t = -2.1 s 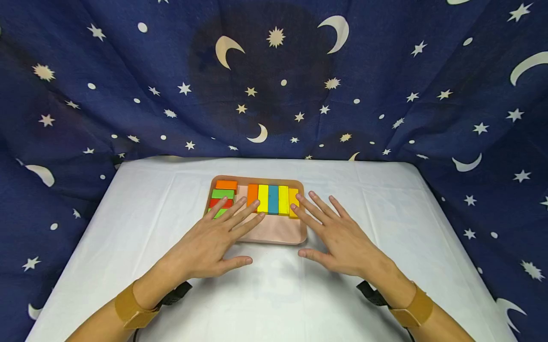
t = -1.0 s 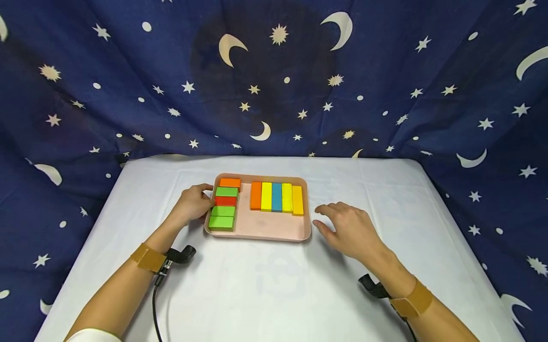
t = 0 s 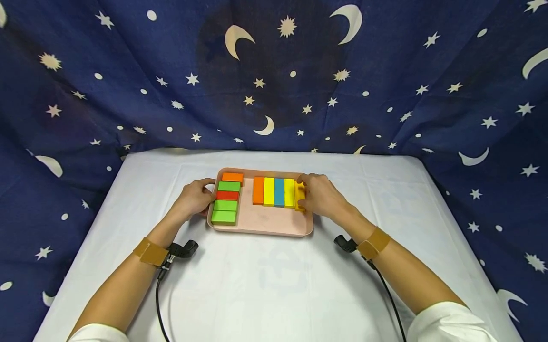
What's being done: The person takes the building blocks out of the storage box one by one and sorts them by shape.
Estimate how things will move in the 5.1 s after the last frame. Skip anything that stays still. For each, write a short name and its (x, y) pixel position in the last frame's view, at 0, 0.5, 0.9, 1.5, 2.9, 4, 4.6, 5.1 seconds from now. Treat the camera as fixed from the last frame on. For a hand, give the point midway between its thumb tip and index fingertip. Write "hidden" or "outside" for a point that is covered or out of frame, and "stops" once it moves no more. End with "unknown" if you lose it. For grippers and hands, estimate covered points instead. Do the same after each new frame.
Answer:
golden yellow block: (301, 195) (297, 195) (297, 197) (297, 197) (347, 234) (340, 263) stops
right hand: (307, 193) (302, 196) (304, 198) (303, 195) (354, 236) (348, 266) (335, 226) (302, 189)

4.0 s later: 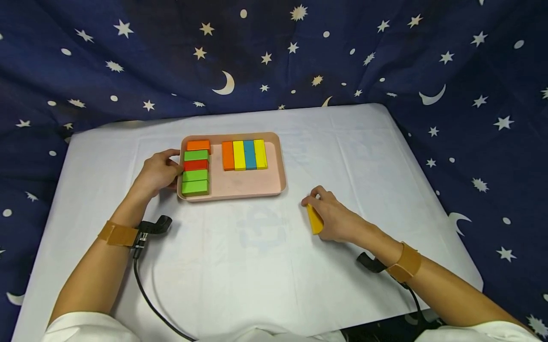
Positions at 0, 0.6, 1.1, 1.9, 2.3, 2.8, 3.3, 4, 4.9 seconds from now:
bright yellow block: (260, 154) (260, 154) (260, 154) (259, 156) (259, 155) (259, 156) (266, 153) (293, 190) (292, 219)
right hand: (322, 220) (305, 184) (270, 152) (269, 155) (270, 156) (269, 156) (276, 155) (303, 192) (306, 219)

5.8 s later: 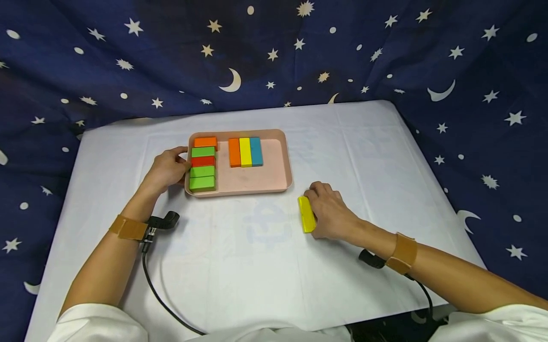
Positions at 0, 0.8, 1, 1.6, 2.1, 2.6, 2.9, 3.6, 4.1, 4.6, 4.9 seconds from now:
blue block: (256, 151) (256, 151) (256, 151) (256, 151) (258, 156) (259, 158) (261, 157) (277, 179) (286, 211) (284, 218) (284, 218)
right hand: (319, 215) (313, 205) (297, 186) (265, 152) (267, 155) (269, 158) (271, 158) (288, 181) (298, 212) (298, 217) (296, 219)

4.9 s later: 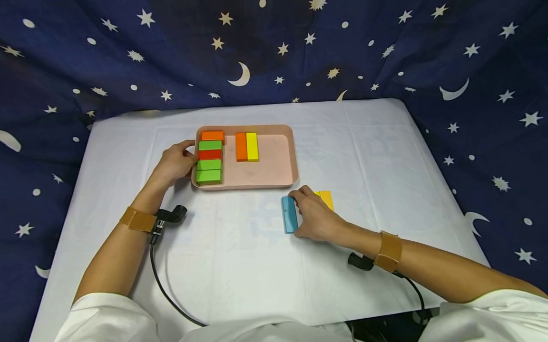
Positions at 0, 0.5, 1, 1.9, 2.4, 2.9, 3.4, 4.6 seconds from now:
blue block: (289, 215) (293, 211) (304, 209) (292, 198) stops
bright yellow block: (253, 146) (253, 146) (253, 146) (253, 146) (253, 146) (254, 149) (258, 150) (270, 156)
right hand: (302, 215) (306, 212) (317, 210) (290, 172) (263, 148) (265, 150) (267, 150) (280, 159)

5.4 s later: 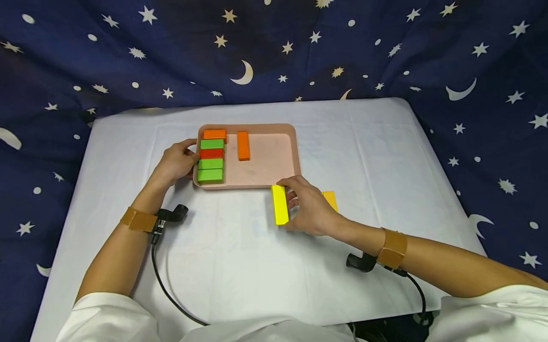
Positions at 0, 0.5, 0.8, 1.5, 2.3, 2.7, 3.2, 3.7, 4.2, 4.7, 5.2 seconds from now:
bright yellow block: (280, 204) (274, 216) (274, 216) (287, 211) (294, 211) (286, 209) stops
orange block: (243, 145) (243, 145) (243, 145) (243, 145) (243, 145) (243, 145) (243, 145) (241, 146) (244, 153) (245, 153) (253, 161)
right hand: (289, 208) (286, 218) (286, 218) (299, 213) (305, 211) (285, 177) (258, 144) (248, 143) (250, 154) (252, 154) (259, 164)

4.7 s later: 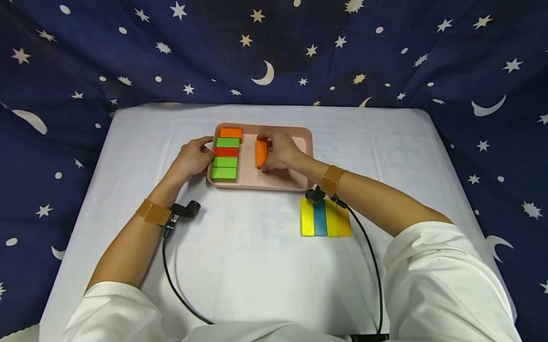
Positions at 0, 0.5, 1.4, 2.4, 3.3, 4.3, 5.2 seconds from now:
orange block: (261, 154) (270, 163) (278, 216) (288, 217) (296, 215) stops
orange block: (231, 133) (231, 133) (231, 133) (231, 133) (231, 133) (231, 133) (243, 136)
right hand: (268, 155) (276, 166) (284, 217) (295, 219) (301, 215) (254, 135) (260, 140)

